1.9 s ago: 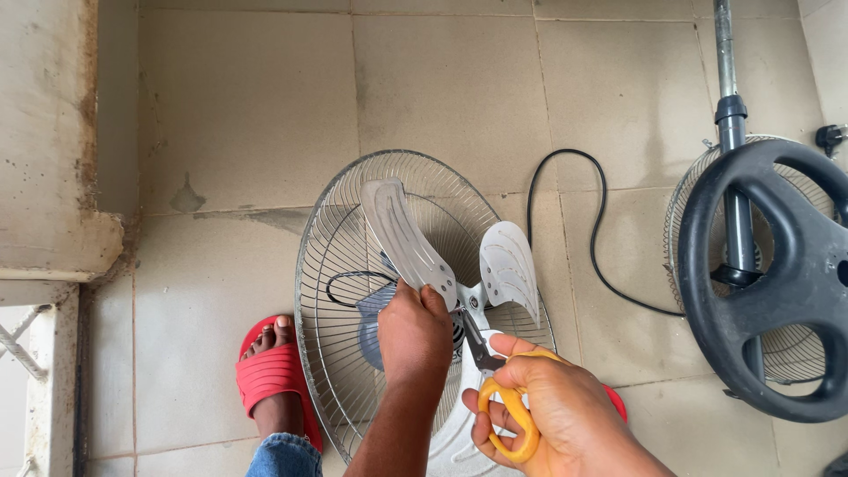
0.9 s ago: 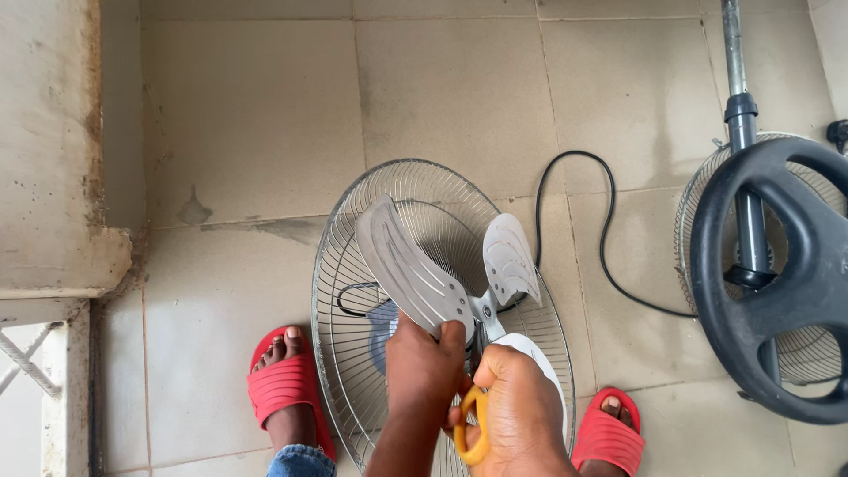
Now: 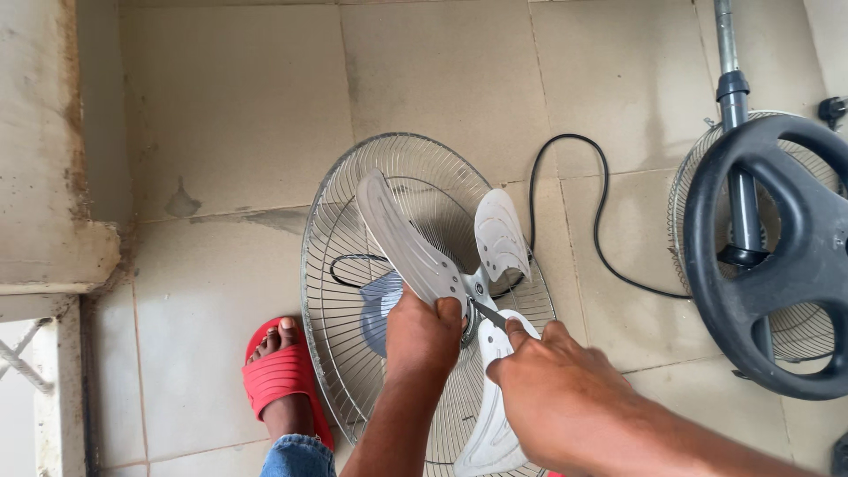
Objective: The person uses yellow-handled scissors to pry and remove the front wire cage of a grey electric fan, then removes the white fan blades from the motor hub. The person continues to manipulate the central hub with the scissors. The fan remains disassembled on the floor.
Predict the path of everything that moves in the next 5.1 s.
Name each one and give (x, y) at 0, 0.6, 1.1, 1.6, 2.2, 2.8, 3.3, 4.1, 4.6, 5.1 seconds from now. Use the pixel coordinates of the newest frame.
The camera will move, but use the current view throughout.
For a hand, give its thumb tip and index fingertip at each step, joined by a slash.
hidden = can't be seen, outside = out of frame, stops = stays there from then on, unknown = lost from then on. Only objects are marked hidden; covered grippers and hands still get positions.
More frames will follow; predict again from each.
yellow-handled scissors: (501, 322) (495, 386) (495, 385) (497, 381) (491, 380) (496, 411) (467, 419) (546, 394) (486, 407) (431, 392)
left hand: (445, 299)/(432, 287) (461, 301)/(432, 310) (480, 322)/(476, 316) (478, 323)/(474, 316) (477, 323)/(470, 316) (490, 314)/(474, 310) (433, 260)/(415, 245) (432, 263)/(407, 238) (427, 265)/(409, 247) (425, 263)/(415, 250)
right hand: (546, 404)/(503, 380) (462, 406)/(496, 358) (463, 453)/(487, 360) (465, 455)/(489, 364) (451, 453)/(484, 365) (489, 373)/(498, 338) (471, 360)/(480, 328) (512, 335)/(492, 307) (487, 354)/(481, 336) (451, 338)/(446, 316)

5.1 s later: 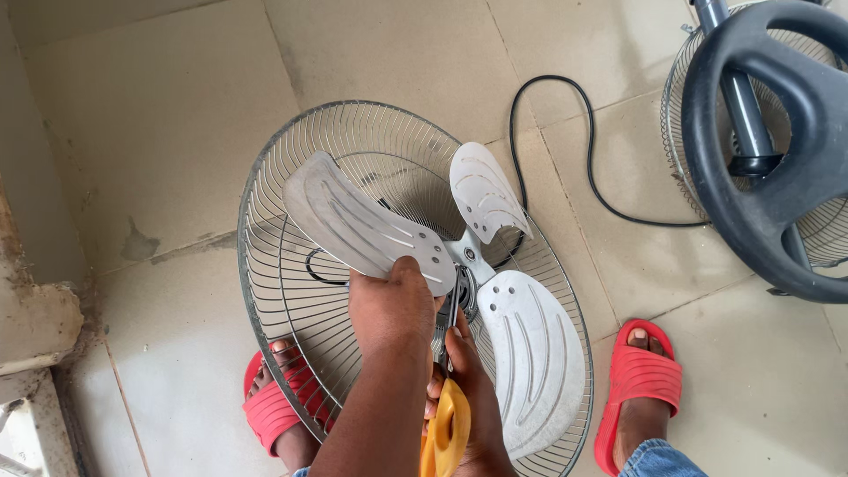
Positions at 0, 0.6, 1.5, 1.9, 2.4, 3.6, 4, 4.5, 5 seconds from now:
yellow-handled scissors: (448, 397) (454, 403) (455, 370) (455, 362) (455, 358) (483, 381) (511, 376) (514, 369) (519, 318)
grey fan head with wire cage and white blades: (427, 285) (425, 285) (429, 270) (428, 269) (431, 268) (435, 270) (435, 269) (431, 257) (429, 240)
left hand: (406, 262)/(394, 249) (419, 256)/(421, 261) (418, 254)/(414, 264) (416, 251)/(415, 261) (417, 256)/(409, 267) (437, 276)/(432, 272) (435, 276)/(419, 269) (433, 267)/(409, 266) (449, 266)/(430, 325)
right hand: (457, 334)/(448, 310) (462, 348)/(451, 316) (465, 348)/(453, 323) (464, 343)/(454, 319) (449, 367)/(449, 332) (479, 315)/(473, 297) (510, 330)/(482, 328) (490, 317)/(506, 357) (490, 273)/(510, 311)

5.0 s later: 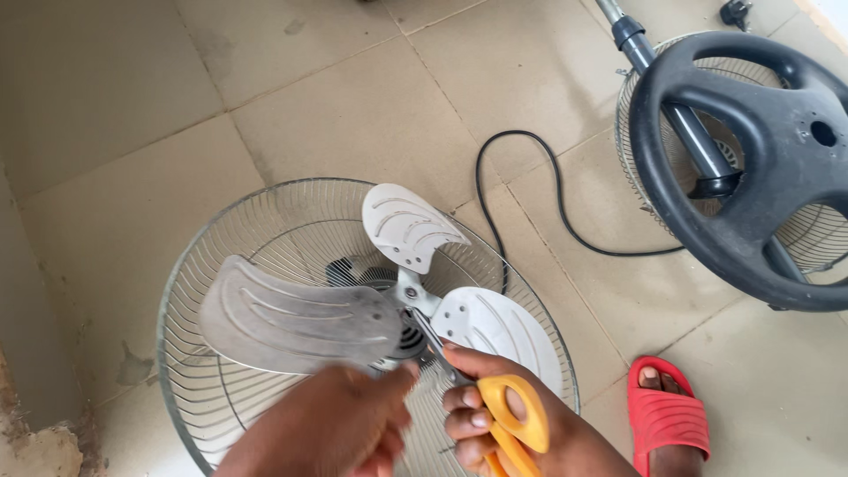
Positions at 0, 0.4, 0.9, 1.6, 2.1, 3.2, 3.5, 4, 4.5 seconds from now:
yellow-handled scissors: (490, 397) (451, 418) (437, 402) (437, 404) (429, 405) (497, 361) (485, 376) (476, 370) (482, 364)
grey fan head with wire cage and white blades: (379, 331) (355, 333) (349, 332) (377, 344) (374, 341) (374, 334) (380, 338) (376, 342) (376, 346)
left hand: (401, 356)/(392, 421) (352, 333)/(349, 278) (350, 325)/(335, 332) (369, 350)/(361, 351) (365, 352)/(357, 357) (370, 350)/(362, 360) (372, 352)/(365, 364) (371, 352)/(371, 363) (372, 358)/(366, 370)
right hand: (456, 351)/(479, 391) (441, 362)/(410, 379) (419, 371)/(400, 381) (391, 351)/(377, 367) (386, 355)/(372, 365) (411, 327)/(392, 316) (402, 336)/(400, 337) (382, 351)/(395, 371) (400, 359)/(406, 363)

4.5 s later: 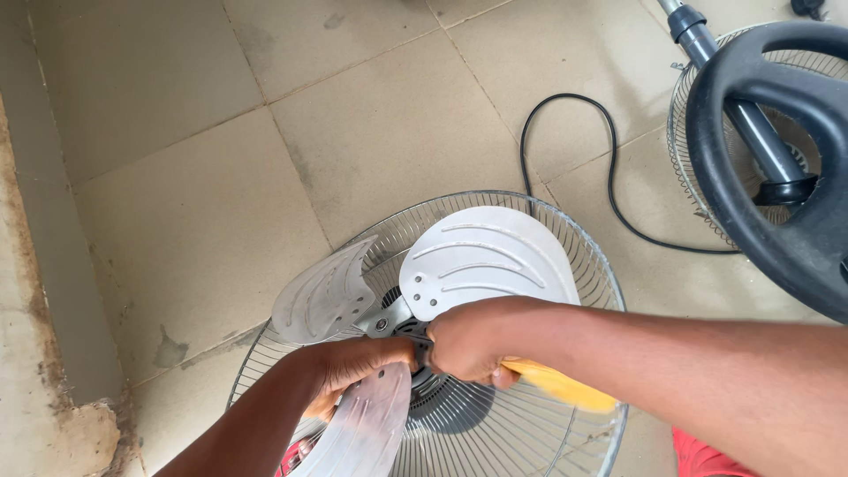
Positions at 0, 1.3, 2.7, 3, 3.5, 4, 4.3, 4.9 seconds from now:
yellow-handled scissors: (530, 372) (492, 400) (502, 428) (501, 382) (571, 428) (691, 439) (691, 449) (752, 419)
grey fan head with wire cage and white blades: (421, 350) (425, 346) (425, 360) (429, 353) (427, 364) (426, 383) (429, 384) (540, 352)
left hand: (420, 364)/(409, 372) (419, 370)/(404, 369) (416, 378)/(405, 377) (418, 368)/(408, 372) (432, 351)/(379, 343) outside/(563, 417) (628, 440)/(590, 416) (401, 370)/(469, 361)
right hand: (445, 364)/(450, 367) (436, 347)/(443, 365) (440, 384)/(441, 391) (418, 346)/(433, 361) (466, 365)/(496, 363) (628, 346)/(624, 351) (630, 348)/(630, 367) (712, 300)/(717, 321)

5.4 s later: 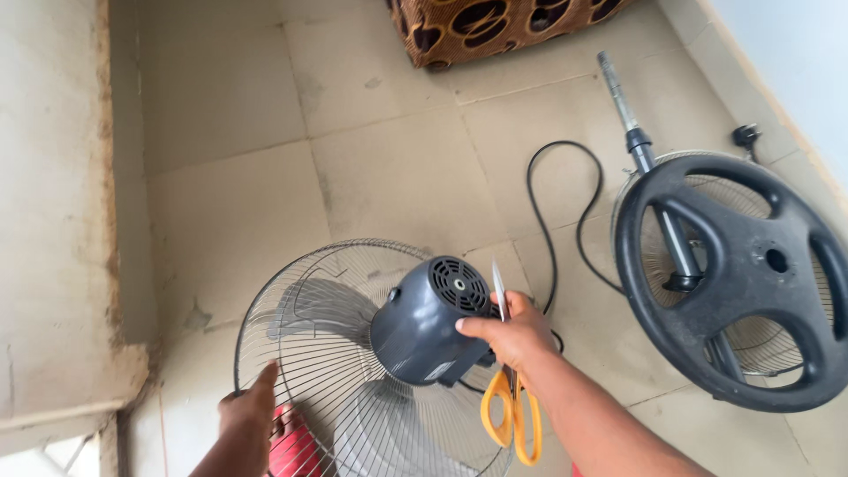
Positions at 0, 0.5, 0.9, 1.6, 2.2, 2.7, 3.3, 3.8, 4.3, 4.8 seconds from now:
yellow-handled scissors: (507, 378) (516, 382) (514, 397) (430, 402) (463, 456) (463, 416) (454, 402) (435, 387) (441, 382) (446, 377)
grey fan head with wire cage and white blades: (391, 351) (411, 363) (426, 353) stops
left hand: (279, 361)/(243, 403) (339, 380)/(274, 442) (331, 390)/(287, 437) (407, 395)/(429, 395) (408, 376)/(424, 374) (425, 375)/(433, 371) (436, 376)/(440, 368) (425, 362)/(436, 357) (427, 347)/(441, 361) (433, 365)/(443, 378)
right hand: (463, 328)/(498, 301) (452, 358)/(482, 294) (443, 363)/(472, 296) (434, 410)/(431, 409) (435, 416)/(432, 417) (481, 445)/(468, 407) (450, 402)/(461, 379) (422, 374)/(427, 354) (419, 396)/(424, 380) (454, 357)/(446, 380)

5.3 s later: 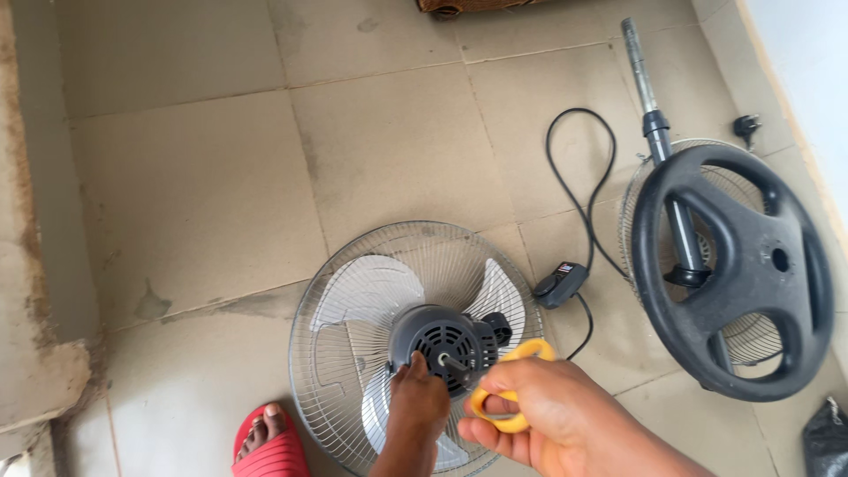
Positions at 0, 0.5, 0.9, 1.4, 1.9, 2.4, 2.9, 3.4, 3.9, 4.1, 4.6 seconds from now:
yellow-handled scissors: (493, 384) (465, 401) (499, 400) (515, 393) (495, 399) (470, 363) (521, 397) (525, 368) (517, 419) (515, 398) (506, 409)
grey fan head with wire cage and white blades: (421, 348) (428, 346) (425, 344) (438, 346) (430, 348) (427, 347) (434, 346) (444, 332) (444, 355) (445, 357) (440, 342)
left hand: (430, 377)/(415, 350) (433, 385)/(422, 349) (443, 392)/(436, 365) (454, 379)/(451, 379) (437, 386)/(414, 358) (431, 397)/(413, 354) (439, 392)/(415, 349) (444, 382)/(422, 297) (453, 405)/(463, 310) (454, 376)/(446, 306) (480, 385)/(412, 311)
right hand: (487, 378)/(483, 386) (503, 392)/(503, 387) (532, 426)/(500, 384) (508, 427)/(520, 363) (496, 410)/(491, 363) (536, 405)/(498, 393) (523, 402)/(506, 369) (524, 390)/(504, 359) (510, 385)/(491, 375) (513, 355)/(502, 350) (510, 409)/(500, 369)

